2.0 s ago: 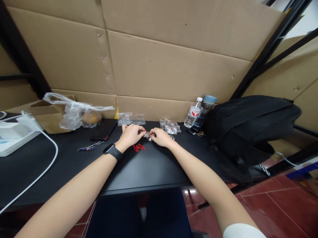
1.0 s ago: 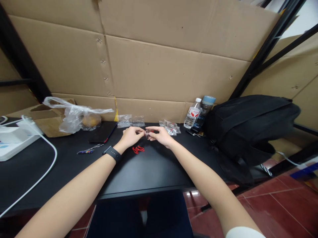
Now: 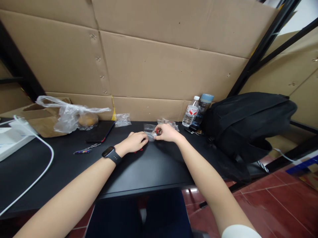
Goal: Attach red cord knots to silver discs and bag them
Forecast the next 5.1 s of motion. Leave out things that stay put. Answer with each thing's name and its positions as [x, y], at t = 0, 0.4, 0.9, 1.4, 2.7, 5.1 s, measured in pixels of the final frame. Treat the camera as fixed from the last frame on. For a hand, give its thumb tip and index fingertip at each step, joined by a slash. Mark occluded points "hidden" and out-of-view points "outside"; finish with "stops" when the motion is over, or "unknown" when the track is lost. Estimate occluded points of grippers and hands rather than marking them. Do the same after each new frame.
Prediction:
silver disc with red cord knot: [157, 133] [157, 138] [156, 138] [151, 138] [148, 133] [156, 131]
left hand: [148, 140]/[148, 142] [150, 144]/[153, 143] [147, 146]/[152, 143] [147, 147]/[153, 144] [143, 133]/[143, 134] unknown
right hand: [155, 138]/[156, 134] [156, 144]/[158, 140] [157, 142]/[158, 139] [154, 141]/[153, 139] [152, 134]/[153, 135] [166, 130]/[165, 130]

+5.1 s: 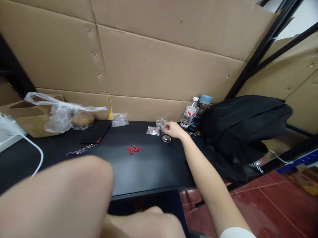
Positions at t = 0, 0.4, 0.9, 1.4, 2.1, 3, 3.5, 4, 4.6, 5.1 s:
silver disc: [166, 138] [166, 138] [166, 138] [166, 138] [159, 130] [148, 131] [147, 131] [144, 132] [144, 135] [145, 139]
red cord knot: hidden hidden hidden [138, 149] [139, 137] [141, 132] [141, 131] [142, 131] [146, 134] [146, 135]
right hand: [164, 131]/[164, 130] [165, 131]/[164, 131] [164, 138]/[164, 133] [167, 142]/[164, 136] [157, 138]/[155, 129] [142, 137]/[143, 126] [142, 136]/[144, 129] [143, 132]/[145, 132] [148, 132]/[148, 134] [165, 142]/[163, 134]

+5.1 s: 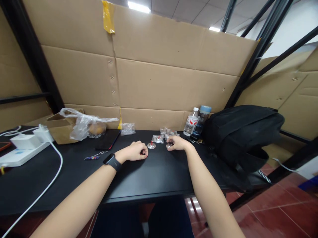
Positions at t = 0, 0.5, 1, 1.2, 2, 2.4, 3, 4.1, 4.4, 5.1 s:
silver disc: [169, 145] [169, 144] [156, 138] [155, 139] [154, 138] [151, 141] [150, 143] [152, 155] stops
red cord knot: hidden [148, 145] [149, 139] [148, 139] [148, 138] [150, 139] [153, 143] [152, 152] stops
left hand: [145, 156]/[146, 157] [148, 147]/[149, 148] [149, 141]/[149, 139] [149, 140]/[149, 140] [148, 139]/[148, 140] [149, 141]/[149, 142] [152, 146]/[153, 141] [141, 154]/[144, 154] [140, 152]/[141, 154] [134, 140]/[135, 137]
right hand: [169, 150]/[167, 143] [170, 149]/[168, 143] [153, 144]/[154, 136] [149, 145]/[151, 136] [149, 142]/[150, 138] [151, 141]/[152, 143] [153, 143]/[154, 145] [168, 150]/[167, 144] stops

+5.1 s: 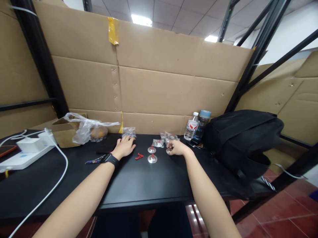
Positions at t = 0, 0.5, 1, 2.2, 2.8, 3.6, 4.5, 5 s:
silver disc: [152, 150] [153, 151] [154, 153] [158, 145] [159, 145] [158, 153] [155, 154] [152, 153]
red cord knot: [152, 147] hidden hidden [151, 142] [158, 144] [159, 150] [157, 153] [155, 152]
silver disc: [153, 159] [153, 159] [151, 160] [159, 146] [160, 146] [157, 155] [155, 156] [152, 154]
red cord knot: [153, 156] [153, 156] hidden [153, 142] [159, 146] [159, 151] [157, 154] [156, 154]
small clear plastic bag: [129, 133] [129, 133] [129, 133] [129, 133] [142, 141] [148, 147] stops
left hand: [135, 144]/[135, 141] [152, 157]/[154, 155] [152, 156]/[151, 160] [133, 141]/[134, 139] [146, 150]/[150, 143] [150, 161]/[155, 159] [149, 163]/[154, 161] [148, 164]/[153, 162]
right hand: [170, 154]/[167, 148] [157, 150]/[149, 150] [157, 151]/[156, 151] [155, 141]/[154, 137] [157, 150]/[154, 142] [156, 159]/[156, 153] [160, 158]/[156, 156] [154, 156]/[155, 154]

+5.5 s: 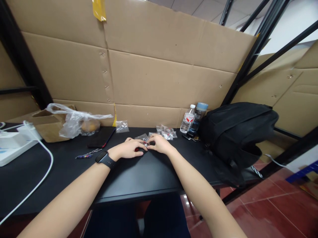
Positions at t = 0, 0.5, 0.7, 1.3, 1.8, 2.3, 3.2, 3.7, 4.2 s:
silver disc: [146, 143] [146, 141] [145, 141] [145, 141] [145, 141] [146, 143] [146, 141] [146, 137] [145, 142]
left hand: [143, 153]/[148, 151] [140, 151]/[144, 149] [139, 152]/[144, 149] [139, 152]/[145, 149] [139, 153]/[146, 149] [139, 154]/[147, 151] [138, 144]/[144, 144] [139, 139]/[139, 139] [140, 143]/[142, 141]
right hand: [147, 148]/[146, 144] [150, 145]/[149, 146] [150, 145]/[150, 146] [153, 144]/[152, 145] [152, 145]/[151, 146] [149, 146]/[148, 146] [149, 142]/[148, 140] [151, 139]/[151, 140] [149, 145]/[146, 142]

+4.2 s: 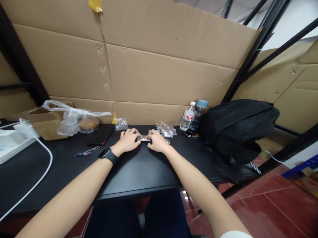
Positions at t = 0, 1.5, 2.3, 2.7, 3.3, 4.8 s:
silver disc: [145, 139] [163, 130] hidden hidden hidden hidden
silver disc: [145, 139] [164, 130] hidden hidden hidden hidden
small clear plastic bag: [145, 139] [163, 129] hidden hidden hidden hidden
silver disc: hidden hidden [164, 137] [157, 134] [149, 134] [147, 136]
red cord knot: hidden [134, 146] [142, 142] [142, 136] [143, 134] [147, 134]
left hand: [140, 140]/[141, 139] [134, 141]/[138, 141] [140, 143]/[139, 144] [144, 137]/[144, 137] [143, 134]/[143, 135] [145, 135]/[147, 133]
right hand: [149, 142]/[146, 139] [167, 132]/[168, 128] [165, 146]/[164, 140] [154, 141]/[153, 132] [144, 139]/[146, 134] [148, 138]/[148, 139]

